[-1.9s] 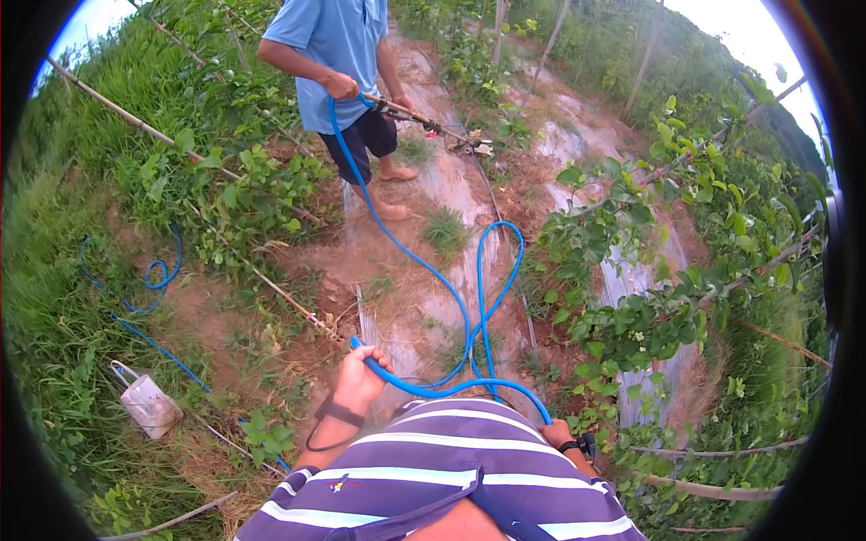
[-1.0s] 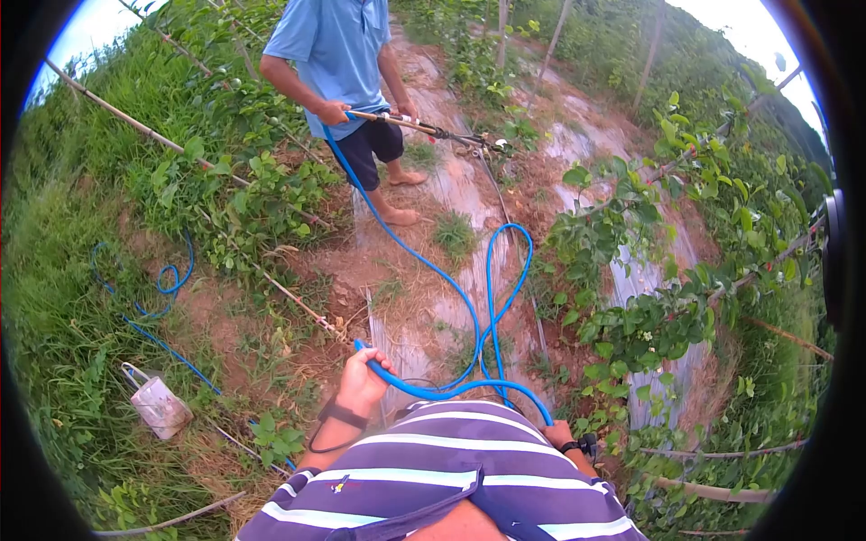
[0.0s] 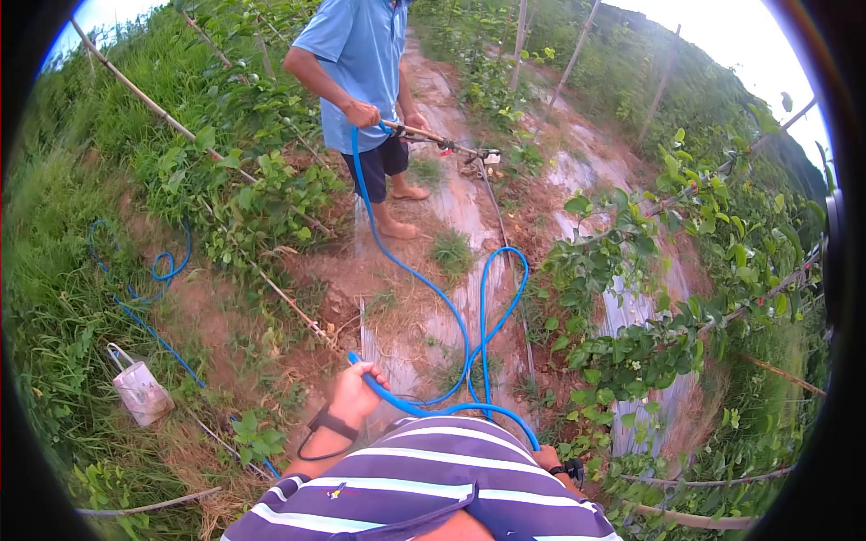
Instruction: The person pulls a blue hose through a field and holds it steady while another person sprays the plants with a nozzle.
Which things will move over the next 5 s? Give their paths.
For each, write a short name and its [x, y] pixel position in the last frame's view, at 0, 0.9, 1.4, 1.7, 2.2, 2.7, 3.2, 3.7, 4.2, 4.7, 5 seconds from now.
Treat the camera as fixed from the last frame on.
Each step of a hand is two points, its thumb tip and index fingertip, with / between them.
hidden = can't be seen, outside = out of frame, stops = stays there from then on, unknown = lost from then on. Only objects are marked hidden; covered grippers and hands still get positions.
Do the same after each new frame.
blue hose: [457, 407] [456, 398] [467, 386] [491, 387] [499, 381] [517, 322] [474, 345] [410, 256] [381, 300] [402, 341] [429, 374]
left hand: [370, 363]/[370, 367] [361, 343]/[360, 347] [400, 295]/[410, 294] [459, 304]/[469, 304] [457, 299]/[471, 305] [456, 330]/[463, 333] [361, 331]/[367, 329] [382, 311]/[400, 324] [350, 251]/[364, 253] [305, 218]/[321, 217] [355, 271]/[364, 277]
right hand: [527, 453]/[533, 456] [527, 447]/[533, 449] [534, 440]/[536, 442] [542, 403]/[545, 401] [522, 408]/[520, 395] [564, 337]/[565, 343] [556, 384]/[557, 391] [441, 301]/[445, 304] [394, 334]/[400, 333] [500, 413]/[504, 416] [507, 439]/[509, 444]

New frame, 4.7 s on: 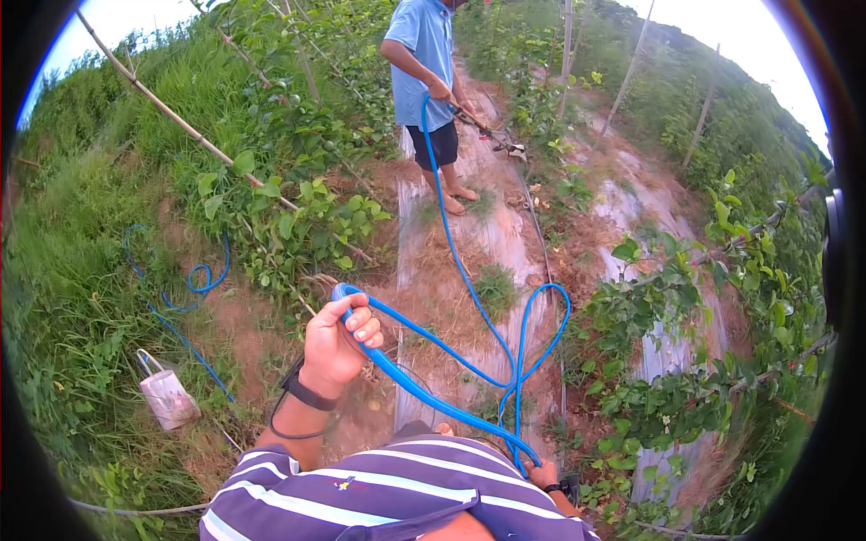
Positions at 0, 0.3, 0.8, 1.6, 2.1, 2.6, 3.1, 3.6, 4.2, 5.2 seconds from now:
blue hose: [440, 404] [462, 431] [450, 421] [460, 411] [456, 405] [449, 408] [444, 400] [459, 344] [466, 415] [452, 397]
left hand: [347, 297]/[363, 300] [397, 343]/[407, 351] [387, 334]/[389, 339] [408, 322]/[402, 327] [403, 323]/[404, 326] [389, 328]/[389, 330] [391, 312]/[389, 317] [372, 278]/[408, 287] [432, 297]/[454, 321] [391, 320]/[387, 326]
right hand: [527, 465]/[530, 468] [530, 488]/[531, 493] [523, 497]/[524, 502] [505, 493]/[509, 501] [505, 485]/[510, 491] [513, 483]/[512, 488] [502, 485]/[509, 492] [517, 477]/[516, 484] [509, 479]/[507, 482] [518, 484]/[522, 493]

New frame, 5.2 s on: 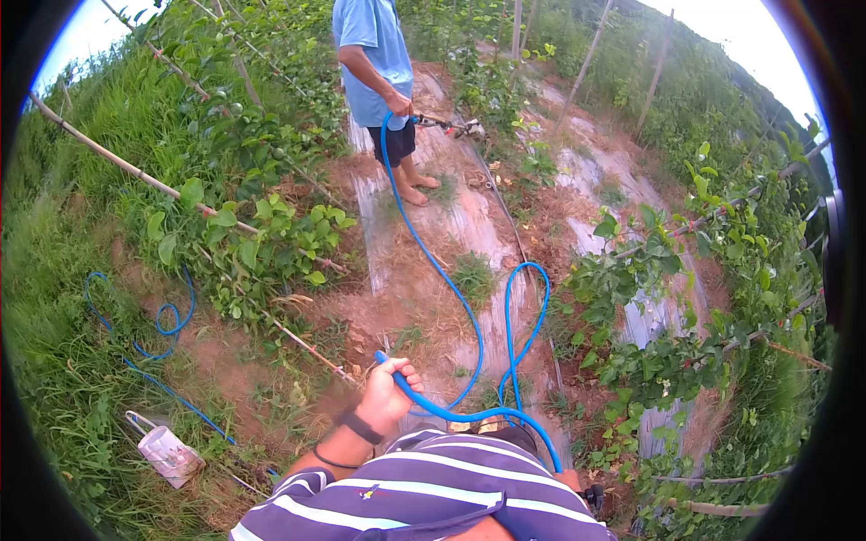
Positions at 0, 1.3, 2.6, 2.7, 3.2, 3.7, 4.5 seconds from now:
blue hose: [476, 417] [488, 408] [499, 406] stops
left hand: [404, 359]/[401, 367] [393, 385]/[393, 393] [406, 384]/[405, 391] [407, 385]/[407, 392] [414, 384]/[413, 393] [412, 386]/[413, 396] [421, 365]/[423, 370]
right hand: [549, 477]/[554, 483] [572, 439]/[578, 441] [565, 443]/[569, 443] [567, 441]/[572, 445] [570, 458]/[568, 451] [567, 451]/[565, 452] [568, 445]/[572, 448]

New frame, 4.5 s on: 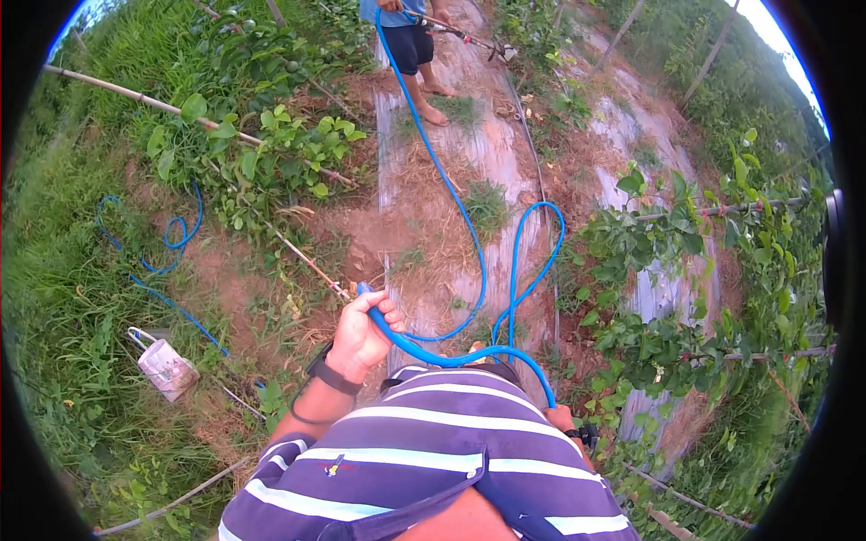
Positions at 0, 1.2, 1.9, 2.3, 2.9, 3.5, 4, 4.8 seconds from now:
blue hose: [471, 357] [499, 283] [436, 67] [452, 163] [467, 185] [466, 200] [507, 207] [513, 213]
left hand: [381, 292]/[382, 298] [436, 175]/[440, 177] [351, 82]/[347, 85] [388, 88]/[384, 91] [419, 100]/[415, 102] [422, 107]/[417, 109] [441, 112]/[437, 113] [442, 111]/[438, 112]
right hand: [542, 410]/[546, 414] [550, 361]/[552, 367] [513, 101]/[516, 106] [532, 248]/[534, 251] [512, 281]/[513, 286] [500, 307]/[502, 312] [503, 308]/[503, 319] [501, 307]/[500, 319]

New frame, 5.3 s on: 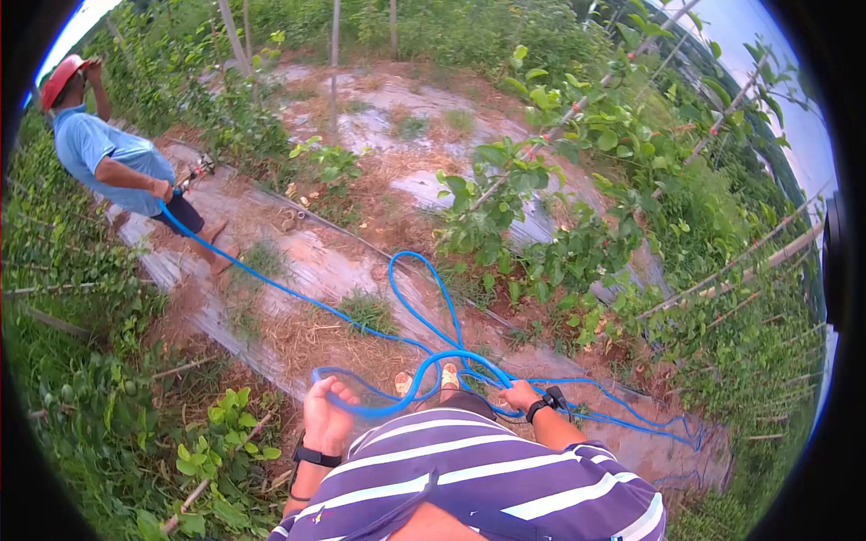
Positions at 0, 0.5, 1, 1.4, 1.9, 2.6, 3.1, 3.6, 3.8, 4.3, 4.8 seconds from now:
blue hose: [424, 365] [426, 377] [435, 402] [426, 407] [418, 405] [424, 411] [423, 410] [416, 415] [414, 413] [401, 406] [391, 393]
left hand: [330, 377]/[331, 383] [406, 470]/[407, 439] [348, 414]/[355, 406] [330, 421]/[332, 428] [325, 434]/[328, 439] [326, 441]/[329, 445] [329, 436]/[332, 440] [318, 437]/[322, 443] [317, 436]/[320, 442] [300, 420]/[304, 428] [285, 399]/[288, 405]
right hand: [500, 393]/[507, 398] [514, 389]/[517, 390] [519, 387]/[523, 388] [518, 395]/[522, 396] [509, 388]/[514, 389] [507, 398]/[512, 399] [509, 397]/[514, 398] [506, 398]/[512, 398] [503, 395]/[508, 395] [498, 391]/[504, 391] [499, 383]/[503, 384]

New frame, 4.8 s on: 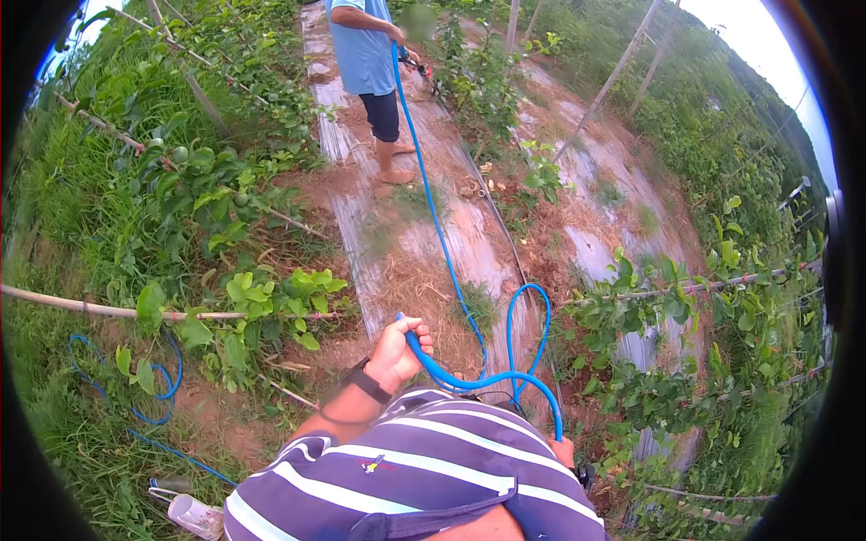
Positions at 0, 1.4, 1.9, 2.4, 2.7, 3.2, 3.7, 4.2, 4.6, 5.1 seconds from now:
left hand: [418, 319]/[417, 325] [439, 349]/[441, 354] [420, 344]/[419, 350] [425, 347]/[425, 353] [429, 350]/[429, 357] [437, 351]/[437, 358] stops

